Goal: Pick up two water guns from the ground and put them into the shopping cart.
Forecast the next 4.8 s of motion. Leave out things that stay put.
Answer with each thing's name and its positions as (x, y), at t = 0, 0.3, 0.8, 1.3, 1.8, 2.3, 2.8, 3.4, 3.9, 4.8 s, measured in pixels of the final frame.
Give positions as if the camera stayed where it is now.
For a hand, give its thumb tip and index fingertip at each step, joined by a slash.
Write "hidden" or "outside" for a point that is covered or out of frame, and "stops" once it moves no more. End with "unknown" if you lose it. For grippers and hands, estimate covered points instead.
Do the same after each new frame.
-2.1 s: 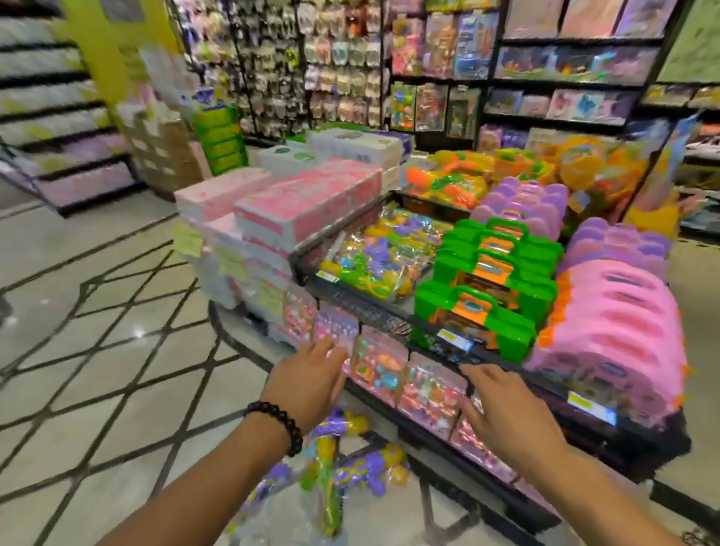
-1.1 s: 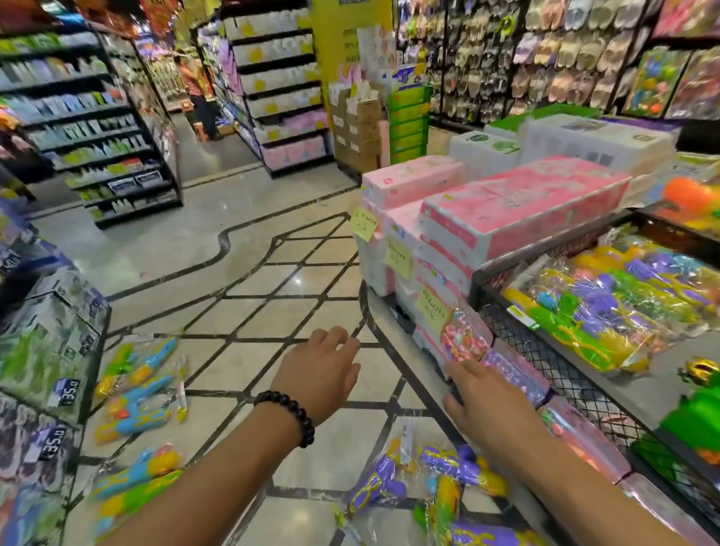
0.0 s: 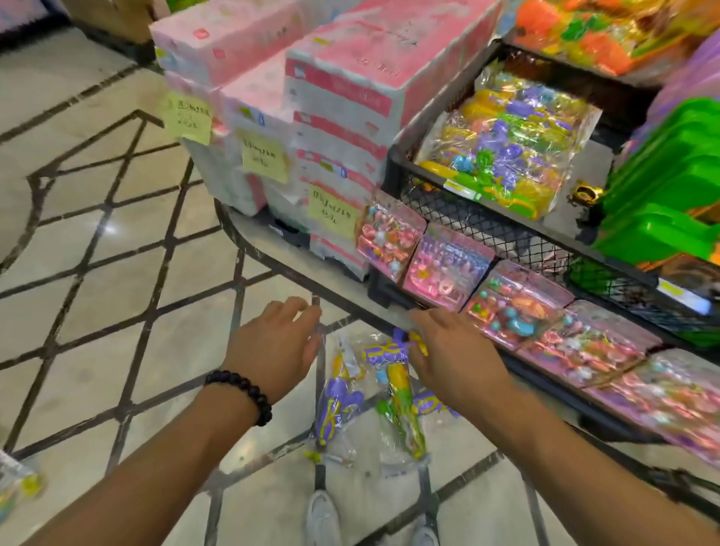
purple and yellow water gun in plastic bag: (334, 400) (334, 400) (334, 400) (334, 400) (334, 400) (334, 396) (329, 398) (320, 395) (322, 391) (482, 276)
purple and yellow water gun in plastic bag: (390, 353) (390, 353) (390, 353) (390, 353) (390, 353) (401, 353) (406, 359) (399, 353) (394, 365) (676, 335)
left hand: (312, 342)/(313, 321) (328, 376)/(330, 357) (338, 408)/(338, 390) (341, 408)/(341, 392) (344, 402)/(343, 382) (347, 407)/(345, 383) (342, 405)/(339, 383) (337, 403)/(329, 381) (343, 400)/(332, 373) (582, 326)/(608, 230)
right hand: (410, 347)/(409, 317) (416, 374)/(416, 346) (409, 412)/(408, 389) (395, 409)/(394, 389) (386, 372)/(381, 353) (380, 365)/(370, 347) (383, 365)/(375, 349) (385, 362)/(380, 343) (385, 358)/(384, 336) (708, 299)/outside

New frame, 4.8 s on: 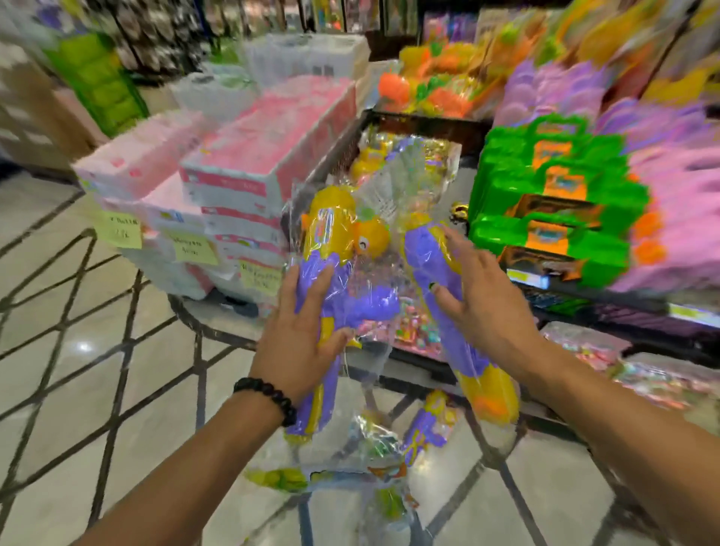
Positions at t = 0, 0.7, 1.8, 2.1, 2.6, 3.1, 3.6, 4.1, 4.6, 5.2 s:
purple and yellow water gun in plastic bag: (321, 307) (623, 301) outside outside outside outside outside outside outside outside
purple and yellow water gun in plastic bag: (456, 315) outside outside outside outside outside outside outside outside outside
left hand: (353, 329)/(332, 261) (635, 343)/(662, 241) outside outside outside outside outside outside outside outside
right hand: (436, 286)/(449, 226) outside unknown

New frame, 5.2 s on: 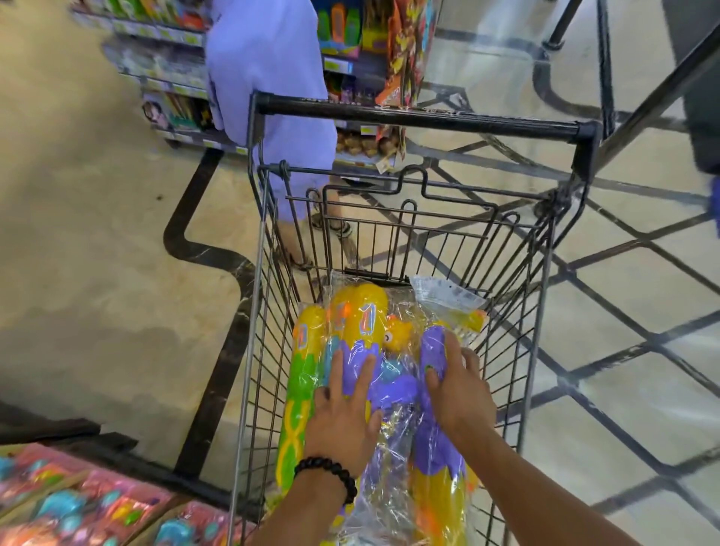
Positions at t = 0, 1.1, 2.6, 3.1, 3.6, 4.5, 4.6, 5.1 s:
purple and yellow water gun in plastic bag: (436, 428) (438, 447) hidden hidden hidden hidden hidden hidden
left hand: (387, 408)/(373, 355) (372, 422)/(354, 362) unknown
right hand: (432, 369)/(447, 331) (424, 412)/(436, 352) unknown

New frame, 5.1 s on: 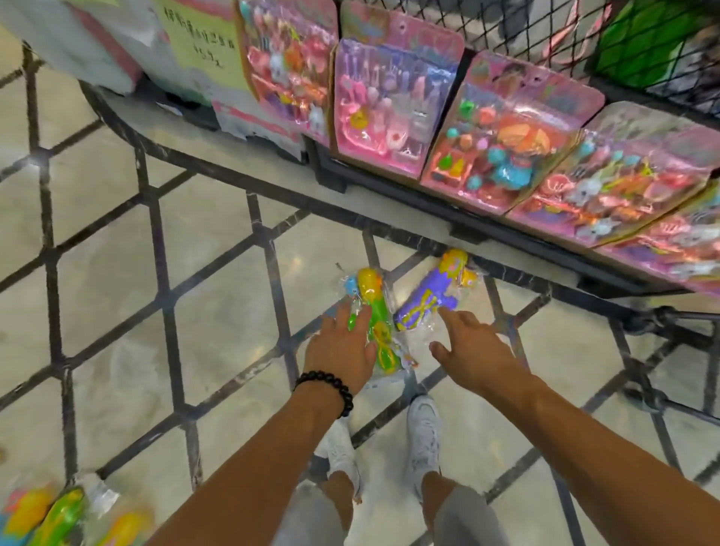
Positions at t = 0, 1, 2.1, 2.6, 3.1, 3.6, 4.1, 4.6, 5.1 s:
green and yellow water gun in plastic bag: (378, 320) (376, 321) (373, 322) (378, 307) (376, 311) (431, 344) hidden hidden hidden
purple and yellow water gun in plastic bag: (433, 289) (428, 292) (431, 297) (425, 293) (431, 293) (527, 306) hidden hidden hidden
left hand: (372, 341)/(365, 303) (389, 313)/(376, 289) (387, 308)/(377, 285) (389, 292)/(374, 269) (392, 295)/(370, 263) (463, 300)/(425, 216) unknown
right hand: (431, 343)/(441, 308) (411, 303)/(430, 282) (415, 309)/(433, 282) (413, 301)/(434, 273) (424, 308)/(438, 275) (511, 336)/(550, 261) unknown

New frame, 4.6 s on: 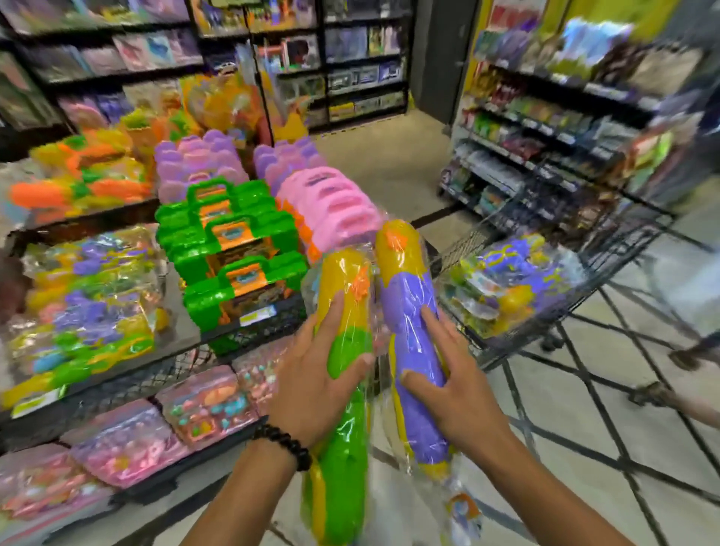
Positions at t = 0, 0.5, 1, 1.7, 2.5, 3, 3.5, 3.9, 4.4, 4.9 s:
green and yellow water gun in plastic bag: (342, 400) (503, 279) (504, 216) (531, 185) (515, 208) (500, 225) (494, 237) (495, 238) (508, 221) (508, 221)
purple and yellow water gun in plastic bag: (413, 347) (561, 260) (570, 231) (603, 214) (556, 221) (535, 233) (537, 240) (540, 240) (544, 245) (544, 245)
left hand: (374, 355)/(341, 292) (517, 261)/(492, 204) (517, 225)/(512, 182) (542, 193)/(542, 162) (529, 215)/(537, 197) (516, 230)/(520, 216) (505, 244)/(508, 228) (507, 242)/(510, 228) (517, 224)/(517, 218) (590, 188)/(593, 187)
right hand: (404, 375)/(421, 308) (540, 287)/(569, 232) (555, 246)/(583, 210) (588, 223)/(616, 202) (543, 222)/(566, 213) (518, 236)/(541, 225) (520, 244)/(541, 234) (523, 244)/(544, 234) (526, 229)/(532, 227) (596, 203)/(596, 206)

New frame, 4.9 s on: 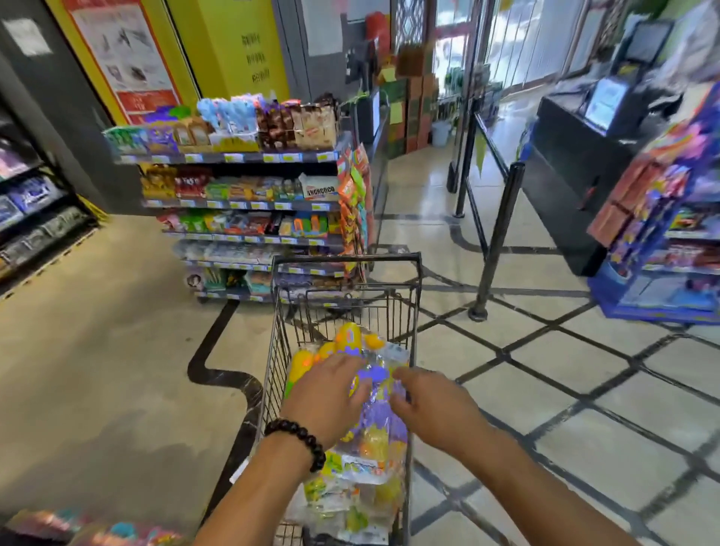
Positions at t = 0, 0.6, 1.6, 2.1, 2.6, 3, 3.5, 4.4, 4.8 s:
left hand: (367, 375)/(364, 356) (659, 445)/(657, 428) unknown
right hand: (388, 392)/(387, 380) (689, 480)/(691, 452) unknown

